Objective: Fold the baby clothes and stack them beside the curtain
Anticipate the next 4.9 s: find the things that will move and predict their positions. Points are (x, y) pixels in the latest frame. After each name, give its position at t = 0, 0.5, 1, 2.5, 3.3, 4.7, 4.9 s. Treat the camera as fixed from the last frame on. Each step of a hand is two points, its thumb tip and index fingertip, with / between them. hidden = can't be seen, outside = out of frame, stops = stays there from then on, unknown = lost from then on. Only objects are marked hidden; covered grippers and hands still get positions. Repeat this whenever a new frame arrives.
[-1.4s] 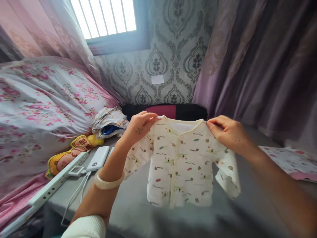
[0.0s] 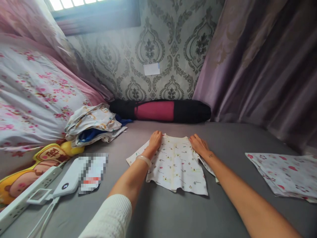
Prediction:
left hand: (162, 135)/(162, 137) (149, 142)/(144, 148) (138, 160)/(134, 157) (211, 189)/(208, 191) (214, 196)/(209, 194) (182, 175)/(185, 175) (157, 177)/(152, 166)
right hand: (190, 139)/(190, 141) (208, 146)/(210, 155) (212, 159)/(215, 161) (223, 150)/(225, 150) (195, 143)/(195, 143) (197, 150)/(196, 147) (209, 164)/(207, 164)

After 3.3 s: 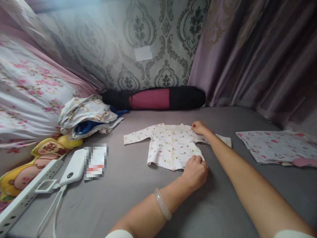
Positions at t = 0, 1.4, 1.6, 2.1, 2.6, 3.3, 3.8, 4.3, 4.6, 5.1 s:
left hand: (208, 170)/(204, 169) (180, 155)/(183, 155) (158, 159)/(152, 150) (148, 162)/(150, 155) (144, 163)/(149, 162) (170, 147)/(163, 137) (171, 146)/(165, 137) (170, 146)/(166, 139) (181, 152)/(177, 140) (183, 151)/(177, 142)
right hand: (191, 128)/(191, 128) (193, 133)/(192, 130) (203, 144)/(202, 145) (203, 156)/(203, 156) (204, 160)/(203, 157) (173, 148)/(174, 140) (176, 149)/(176, 139) (176, 150)/(176, 141) (178, 140)/(176, 137) (182, 123)/(180, 124)

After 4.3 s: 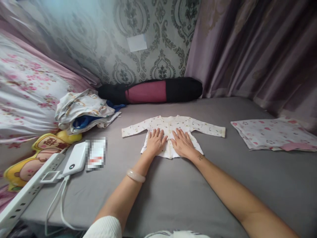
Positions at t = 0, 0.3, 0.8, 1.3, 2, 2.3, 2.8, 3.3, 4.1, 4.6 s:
left hand: (167, 137)/(164, 131) (177, 142)/(174, 131) (180, 141)/(174, 133) (179, 140)/(172, 131) (174, 137)/(165, 130) (174, 137)/(165, 130) (165, 135)/(159, 129) (166, 137)/(162, 130) (171, 142)/(172, 134) (173, 142)/(173, 136)
right hand: (172, 140)/(173, 132) (175, 131)/(174, 129) (179, 114)/(178, 116) (172, 115)/(171, 116) (160, 116)/(160, 117) (161, 115)/(161, 116) (172, 136)/(172, 128) (172, 141)/(170, 133) (177, 141)/(176, 132) (176, 142)/(176, 133)

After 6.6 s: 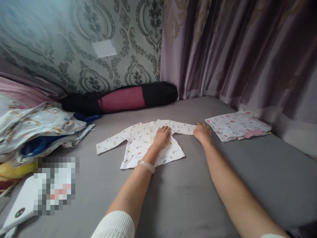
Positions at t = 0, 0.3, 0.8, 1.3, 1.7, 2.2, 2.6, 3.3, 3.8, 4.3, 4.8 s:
left hand: (169, 133)/(171, 129) (169, 133)/(171, 129) (169, 133)/(171, 129) (170, 133)/(171, 129) (170, 133)/(171, 129) (171, 130)/(170, 123) (173, 130)/(170, 121) (145, 127)/(146, 126) (144, 127)/(142, 126) (144, 125)/(143, 126) (146, 130)/(143, 124)
right hand: (199, 129)/(197, 126) (202, 129)/(201, 127) (197, 125)/(199, 123) (189, 118)/(189, 118) (185, 109)/(184, 109) (186, 107)/(185, 106) (183, 105)/(182, 106) (167, 109)/(166, 110) (157, 121)/(157, 120) (151, 126)/(150, 122) (152, 126)/(149, 124)

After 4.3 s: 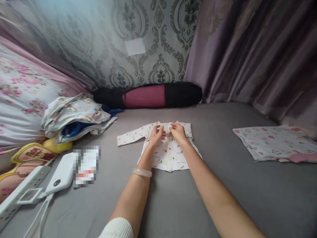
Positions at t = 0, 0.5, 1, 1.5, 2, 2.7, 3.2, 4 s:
left hand: (163, 125)/(162, 126) (164, 131)/(162, 125) (162, 132)/(165, 127) (163, 134)/(165, 127) (166, 134)/(166, 130) (146, 129)/(143, 126) (138, 130)/(136, 128) (128, 132)/(125, 131)
right hand: (170, 128)/(169, 123) (171, 128)/(168, 125) (166, 132)/(167, 127) (170, 131)/(173, 126) (176, 129)/(181, 125) (180, 129)/(188, 125) (166, 131)/(169, 126) (160, 135)/(164, 128)

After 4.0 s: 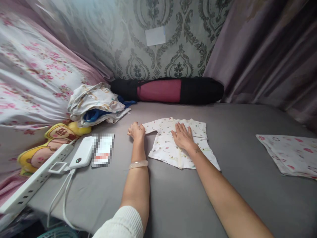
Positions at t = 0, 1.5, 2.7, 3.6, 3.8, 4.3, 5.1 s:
left hand: (140, 124)/(138, 123) (156, 110)/(155, 111) (163, 129)/(165, 119) (174, 130)/(173, 123) (175, 130)/(174, 124) (175, 128)/(172, 123) (171, 126)/(166, 121)
right hand: (172, 131)/(176, 124) (181, 120)/(174, 122) unknown

